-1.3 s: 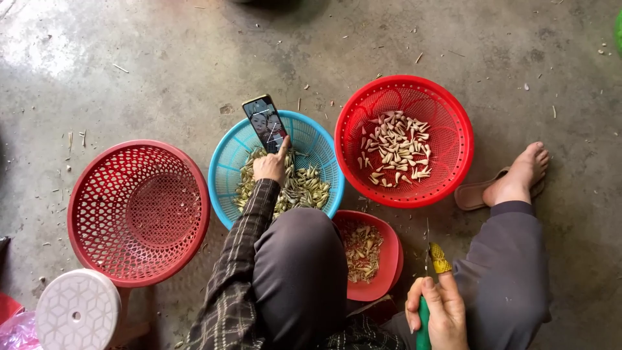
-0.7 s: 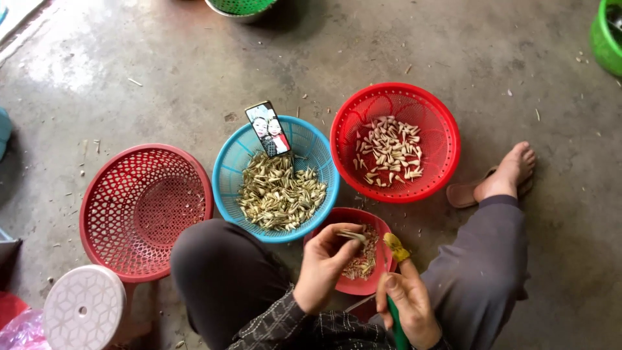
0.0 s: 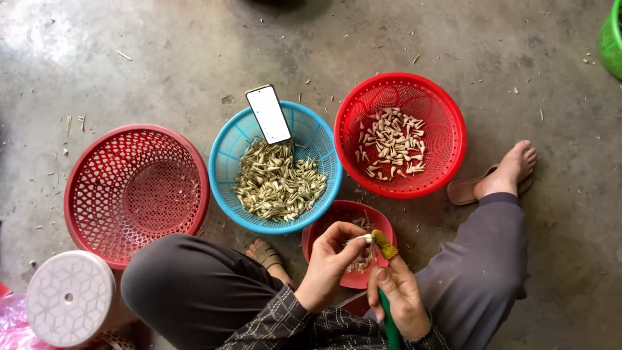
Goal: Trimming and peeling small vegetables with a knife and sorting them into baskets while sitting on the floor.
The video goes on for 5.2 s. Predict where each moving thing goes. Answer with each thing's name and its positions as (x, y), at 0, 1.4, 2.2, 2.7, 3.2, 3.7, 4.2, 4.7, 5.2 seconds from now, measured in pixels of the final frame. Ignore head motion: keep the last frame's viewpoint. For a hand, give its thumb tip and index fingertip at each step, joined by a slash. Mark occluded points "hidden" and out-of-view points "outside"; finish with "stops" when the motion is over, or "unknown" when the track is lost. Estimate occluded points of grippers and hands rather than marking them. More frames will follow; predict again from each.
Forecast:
green-handled knife: (381, 288) (405, 285) (386, 283) (385, 282) (384, 285) (393, 293) (383, 289) (393, 292) (391, 289)
left hand: (362, 241)/(363, 234) (300, 159)/(284, 139) (370, 250)/(371, 244) (371, 254)/(371, 248) (368, 248)/(370, 238) (367, 250)/(370, 238) (368, 251)/(370, 243) (327, 187)/(332, 186) (282, 168)/(286, 168)
right hand: (381, 274)/(374, 242) (407, 265)/(407, 232) (384, 281)/(382, 247) (382, 280)/(380, 249) (382, 280)/(383, 245) (388, 279)/(386, 243) (386, 281)/(386, 245) (394, 278)/(399, 253) (393, 275)/(391, 256)

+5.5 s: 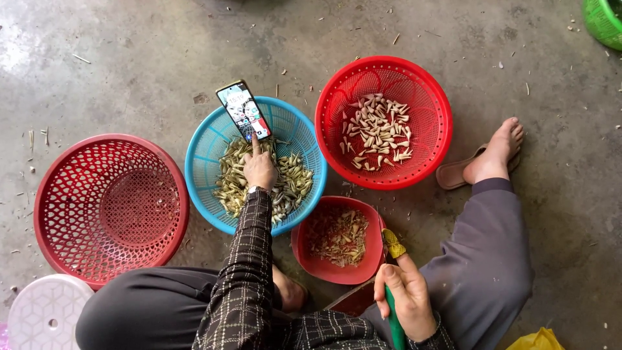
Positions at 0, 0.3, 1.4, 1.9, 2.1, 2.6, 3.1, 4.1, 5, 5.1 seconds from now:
green-handled knife: (388, 287) (389, 290) (375, 290) (369, 287) (374, 291) (372, 286) (406, 275) (402, 269) stops
left hand: (263, 165)/(268, 160) (277, 160)/(277, 165) (350, 245)/(354, 233) (351, 244)/(354, 232) (349, 242)/(355, 232) (352, 257)/(353, 248) (310, 143)/(319, 122) (254, 169)/(258, 138) (254, 166)/(263, 137) (252, 166)/(263, 135)
right hand: (388, 271)/(384, 260) (388, 273)/(393, 240) (373, 278)/(368, 245) (370, 273)/(362, 245) (374, 274)/(364, 245) (366, 280)/(364, 257) (411, 261)/(408, 237) (405, 259)/(404, 230) stops

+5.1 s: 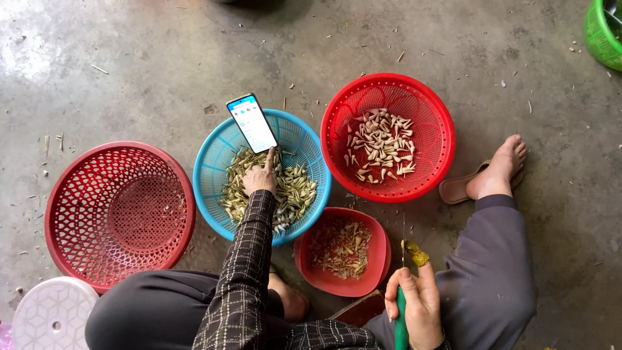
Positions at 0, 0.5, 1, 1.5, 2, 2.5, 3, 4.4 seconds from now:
left hand: (259, 175)/(271, 146) (262, 175)/(268, 148) (260, 176)/(263, 148) (249, 166)/(254, 134) (238, 144)/(241, 110) (240, 147)/(239, 115) (254, 163)/(243, 128) (247, 134)/(247, 133)
right hand: (405, 272)/(405, 244) (404, 272)/(404, 243) (404, 272)/(402, 248) (404, 272)/(403, 246) (400, 269)/(397, 249) (399, 269)/(396, 246) (398, 267)/(392, 263) (396, 268)/(392, 249)

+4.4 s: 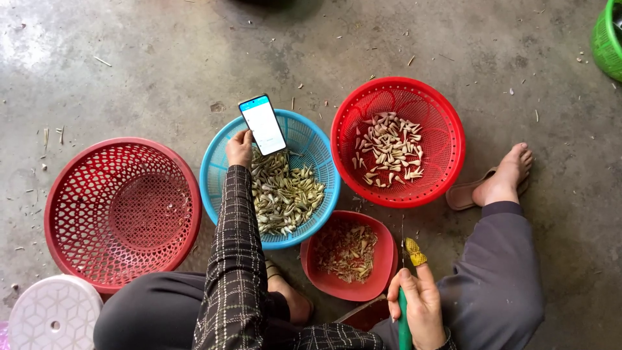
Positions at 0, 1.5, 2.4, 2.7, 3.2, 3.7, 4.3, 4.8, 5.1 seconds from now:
smartphone: (262, 125) (146, 100) (153, 104) (155, 104) (159, 106) (166, 112) (246, 108) (254, 125) (253, 126)
left hand: (250, 134)/(250, 132) (128, 123)/(136, 130) (139, 130)/(142, 130) (140, 129)/(148, 131) (144, 130)/(152, 131) (152, 132)/(157, 133) (230, 117)/(233, 116) (240, 131)/(241, 128) (254, 141)/(239, 139)

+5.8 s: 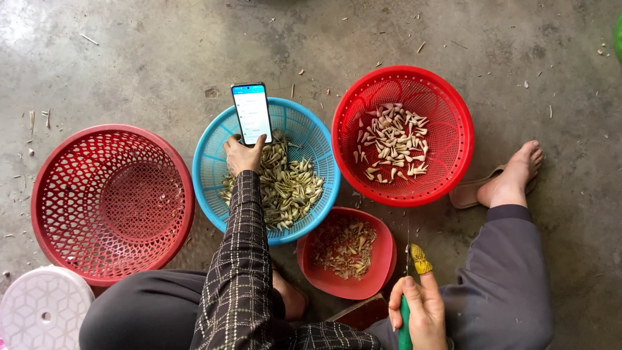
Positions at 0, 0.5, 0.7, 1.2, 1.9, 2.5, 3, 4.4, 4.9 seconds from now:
green-handled knife: (406, 289) (408, 293) (399, 302) (396, 325) (383, 324) (390, 333) (391, 332) (393, 331) (400, 326)
small pale shallot bulb: hidden hidden hidden (353, 254) (366, 274) (374, 278) stops
left hand: (265, 135)/(236, 138) (257, 142)/(232, 144) (269, 175)/(267, 162) (347, 260)/(352, 251) (359, 277)/(362, 266) (362, 285)/(359, 278) (366, 290)/(360, 285) (362, 282)/(365, 272) (364, 286)/(366, 276)
right hand: (409, 280)/(408, 250) (412, 284)/(410, 255) (404, 291)/(406, 258) (397, 309)/(396, 274) (385, 319)/(388, 274) (395, 323)/(383, 279) (396, 321)/(385, 278) (394, 318)/(388, 274) (401, 314)/(391, 275)

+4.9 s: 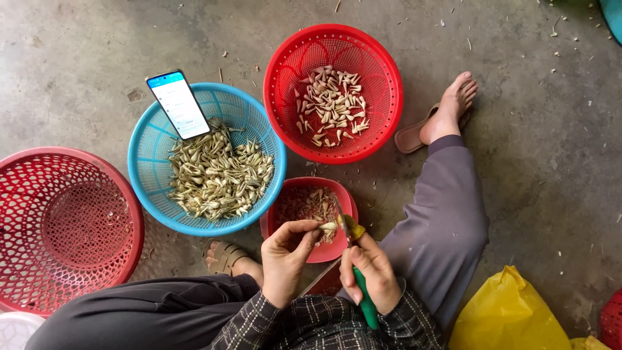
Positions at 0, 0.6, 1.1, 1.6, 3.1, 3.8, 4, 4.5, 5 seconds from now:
green-handled knife: (354, 261) (339, 263) (340, 260) (339, 262) (353, 267) (340, 263) (348, 268) (342, 261) (343, 264)
right hand: (352, 250)/(339, 219) (337, 262)/(337, 219) (335, 260)/(333, 227) (337, 259)/(337, 222) (348, 254)/(342, 221) (337, 261)/(338, 226) (346, 255)/(339, 222) (340, 255)/(328, 239) (340, 257)/(330, 227)

